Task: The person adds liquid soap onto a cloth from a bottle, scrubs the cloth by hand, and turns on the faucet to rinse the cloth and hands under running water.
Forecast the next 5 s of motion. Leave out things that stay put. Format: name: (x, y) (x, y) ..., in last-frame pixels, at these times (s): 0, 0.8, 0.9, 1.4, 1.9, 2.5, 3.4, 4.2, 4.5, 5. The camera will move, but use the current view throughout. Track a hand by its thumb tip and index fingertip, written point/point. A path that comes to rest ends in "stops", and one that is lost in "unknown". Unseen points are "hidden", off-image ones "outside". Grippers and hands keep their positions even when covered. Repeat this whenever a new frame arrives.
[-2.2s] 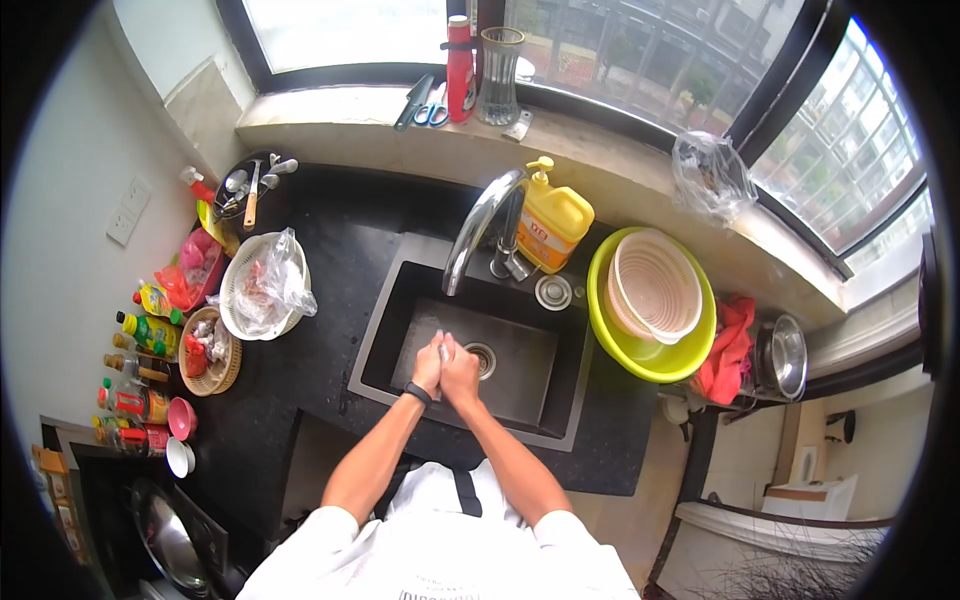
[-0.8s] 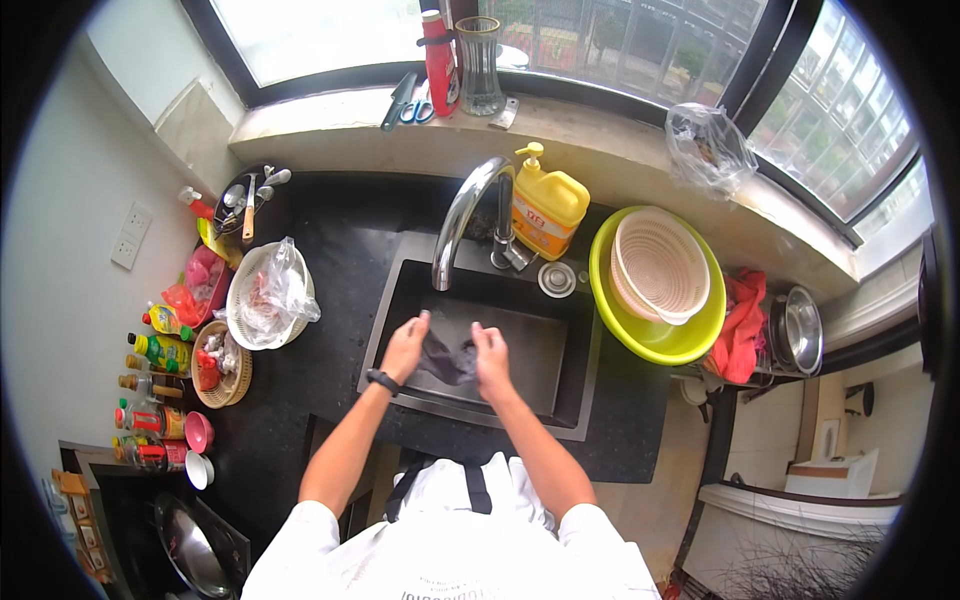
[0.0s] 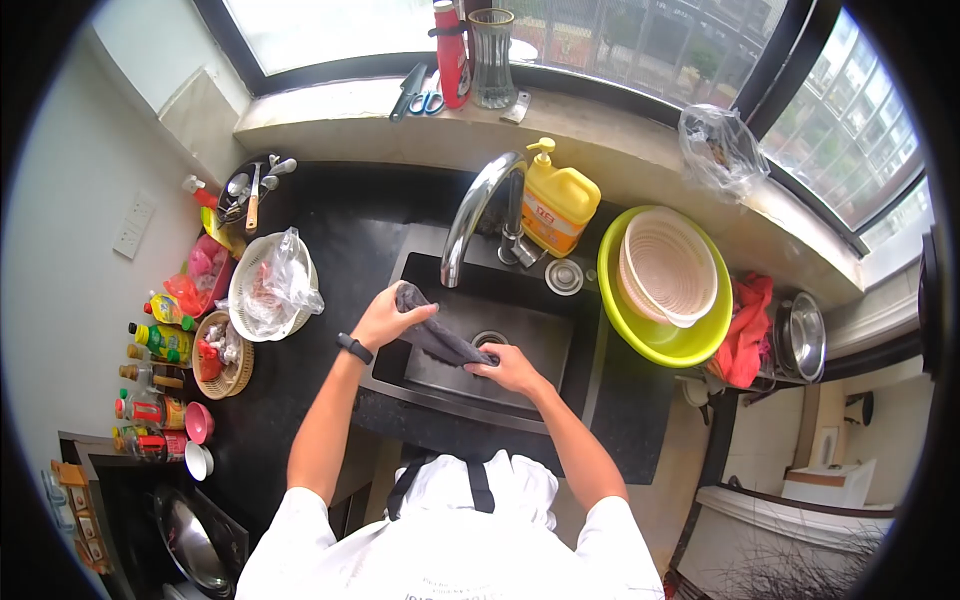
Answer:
dark gray cloth: (441, 337) (454, 338) (451, 323) (457, 345) (453, 311) (464, 334) (454, 327) (480, 325) (478, 338) (465, 325)
left hand: (433, 310)/(415, 306) (446, 309)/(450, 329) (459, 314)/(464, 335) (448, 310)/(454, 324) (424, 345)/(417, 325) (452, 304)/(465, 311) (436, 309)/(435, 321) (470, 350)/(469, 333) (451, 334)/(449, 342) (447, 315)/(464, 325)
right hand: (475, 355)/(481, 349) (474, 327)/(468, 342) (471, 321)/(463, 335) (475, 329)/(478, 334) (475, 317)/(470, 310) (481, 308)/(473, 320) (465, 335)/(484, 318) (488, 312)/(476, 309) (510, 310)/(514, 309) (455, 337)/(453, 348)

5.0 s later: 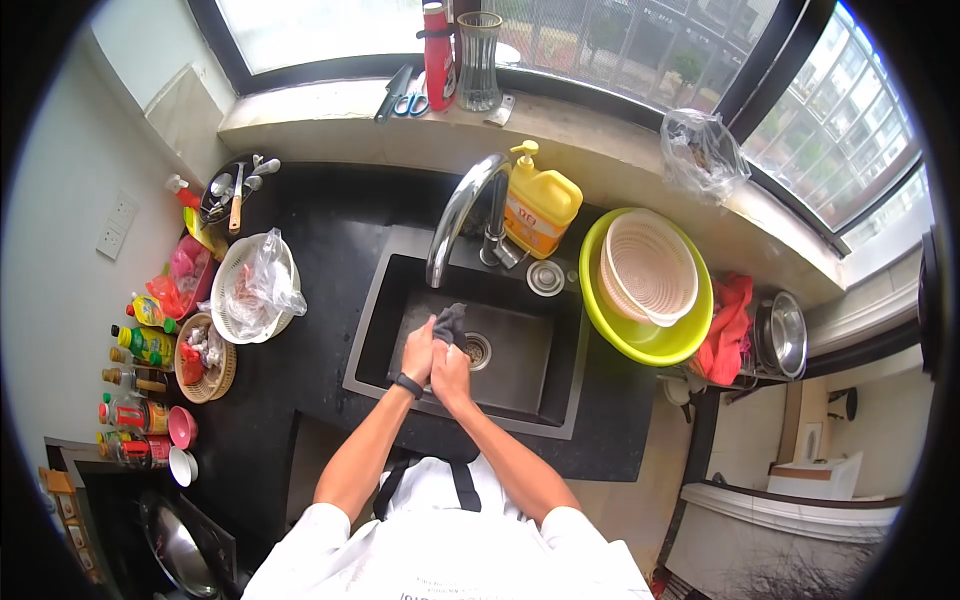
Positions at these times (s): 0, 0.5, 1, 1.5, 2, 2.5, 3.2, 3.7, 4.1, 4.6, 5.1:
dark gray cloth: (449, 325) (452, 332) (466, 333) (454, 326) (443, 319) (450, 328) (421, 356) (449, 366) (448, 367) (453, 364) (430, 377)
left hand: (431, 316)/(447, 325) (414, 334)/(402, 315) (418, 306)/(416, 320) (437, 305)/(451, 319) (443, 302)/(440, 306) (456, 294)/(444, 273) (419, 344)/(414, 331) (446, 351)/(444, 344) (445, 350)/(442, 347) (445, 346)/(445, 345) (423, 352)/(428, 352)
right hand: (439, 338)/(437, 349) (496, 319)/(498, 308) (509, 314)/(508, 318) (460, 294)/(453, 313) (466, 300)/(445, 307) (523, 249)/(518, 275) (529, 258)/(527, 275) (527, 260)/(527, 275) (527, 258)/(528, 274) (478, 306)/(485, 317) (423, 346)/(429, 347)

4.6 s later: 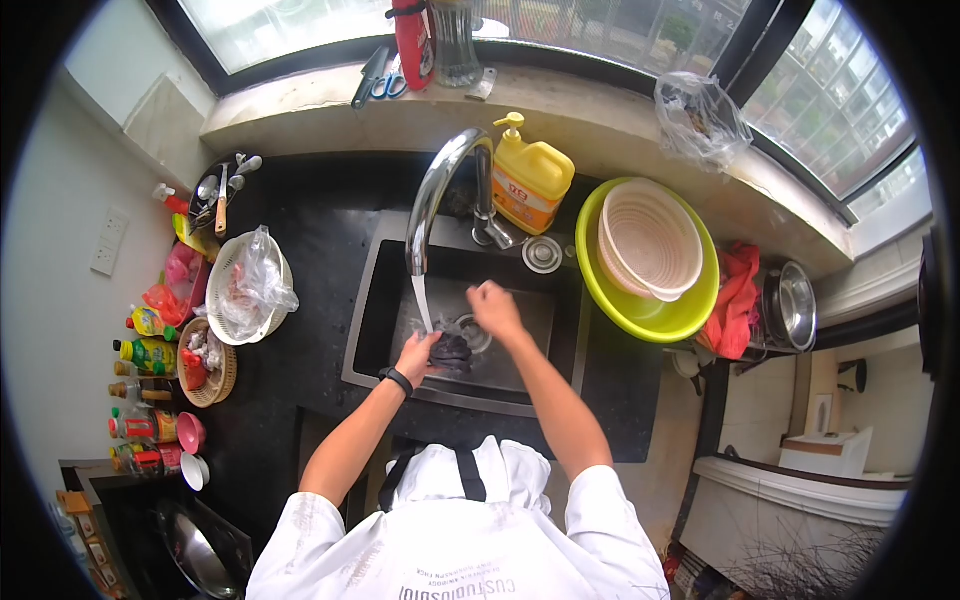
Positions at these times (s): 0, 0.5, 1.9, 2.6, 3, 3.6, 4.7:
dark gray cloth: (450, 351) (428, 365) stops
left hand: (440, 333)/(441, 331) (419, 340)/(424, 339) (421, 351)/(427, 345) stops
right hand: (471, 289)/(479, 300) (417, 334)/(425, 334) (415, 331)/(419, 331) (432, 327)/(425, 329) (427, 326)/(425, 330) (425, 308)/(420, 317) (433, 335)/(436, 333)

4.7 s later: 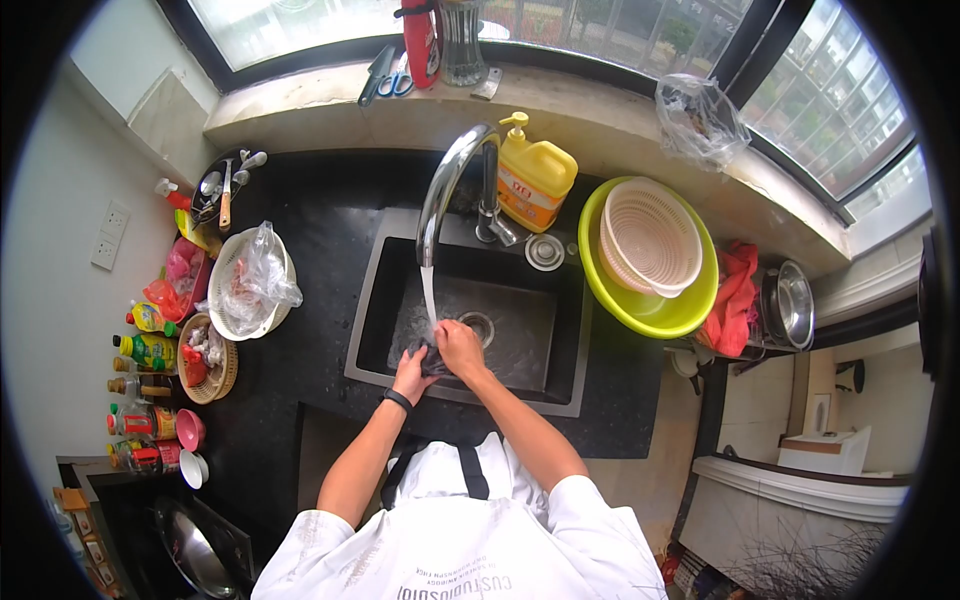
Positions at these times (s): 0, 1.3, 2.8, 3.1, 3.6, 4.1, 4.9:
right hand: (437, 329)/(440, 328) (433, 324)/(436, 320) (420, 334)/(428, 329) (405, 337)/(414, 334) (418, 311)/(422, 315) (427, 291)/(420, 307) (422, 318)/(423, 320)

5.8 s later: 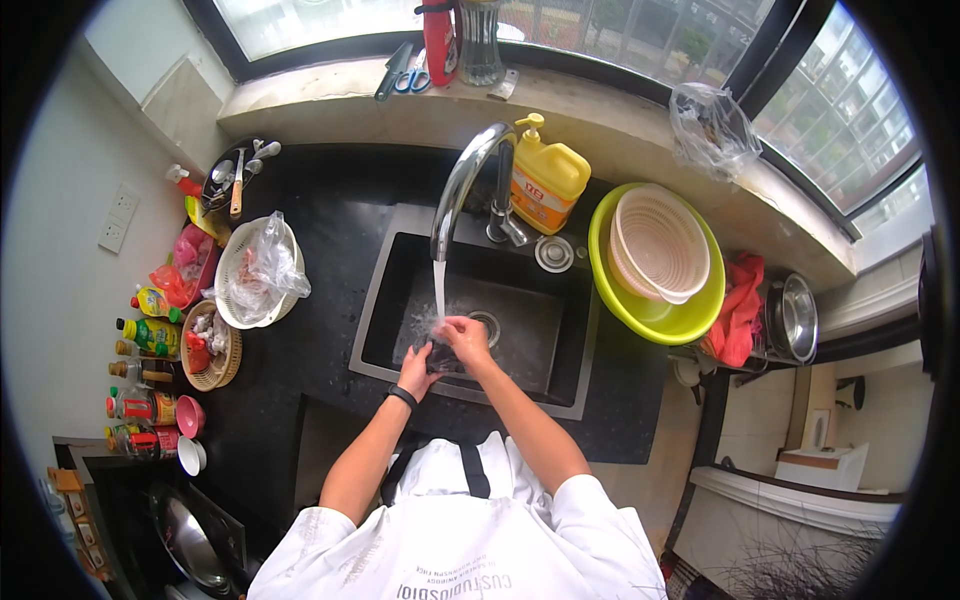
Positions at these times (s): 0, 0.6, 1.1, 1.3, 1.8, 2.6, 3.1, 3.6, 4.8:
dark gray cloth: (441, 358) (453, 348) (466, 334) (468, 331) (462, 337) (448, 346) (439, 340) (437, 336) (444, 344)
left hand: (429, 344)/(429, 340) (440, 328)/(434, 326) (452, 312)/(455, 311) (457, 310)/(459, 308) (449, 318)/(453, 319) (436, 313)/(434, 315) (424, 329)/(425, 330) (423, 327)/(432, 330) (418, 321)/(417, 318)
right hand: (441, 325)/(439, 323) (473, 346)/(469, 350) (482, 342)/(477, 344) (484, 341)/(479, 344) (489, 335)/(483, 340) (449, 328)/(446, 324) (438, 322)/(445, 323) (430, 322)/(441, 315) (438, 326)/(445, 325)

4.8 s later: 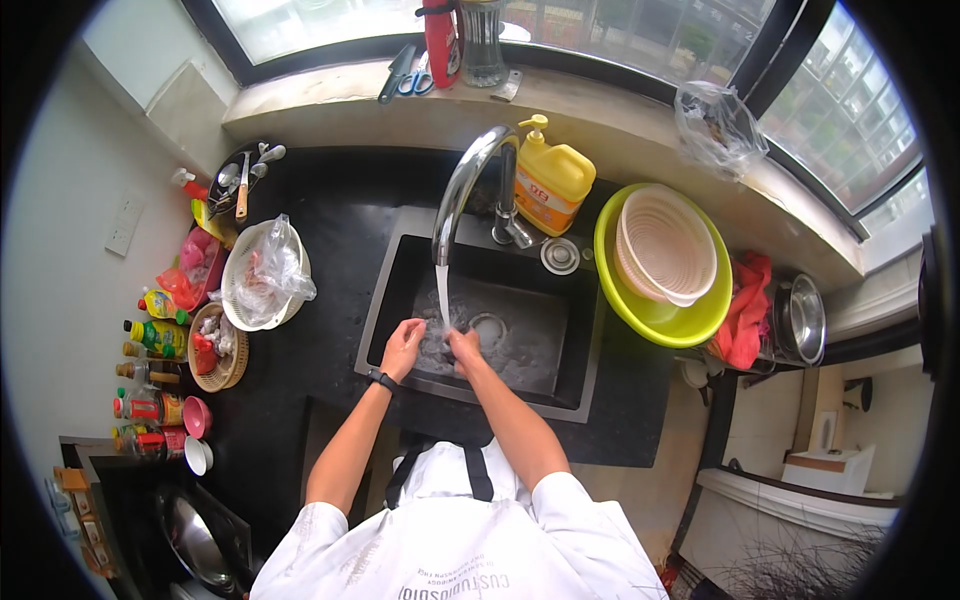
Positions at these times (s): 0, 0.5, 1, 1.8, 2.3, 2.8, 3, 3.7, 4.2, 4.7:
left hand: (423, 324)/(423, 321) (431, 335)/(433, 333) (445, 312)/(465, 320) (436, 307)/(436, 302) (423, 327)/(427, 327) (437, 318)/(447, 321) (451, 319)/(453, 319) (418, 324)/(418, 323) (425, 325)/(441, 330) (461, 320)/(459, 313)
right hand: (444, 329)/(451, 328) (436, 329)/(449, 331) (472, 324)/(471, 333) (451, 321)/(448, 317) (436, 335)/(451, 328) (451, 333)/(451, 321) (479, 327)/(478, 324) (437, 321)/(457, 312) (433, 326)/(444, 317) (479, 328)/(480, 324)

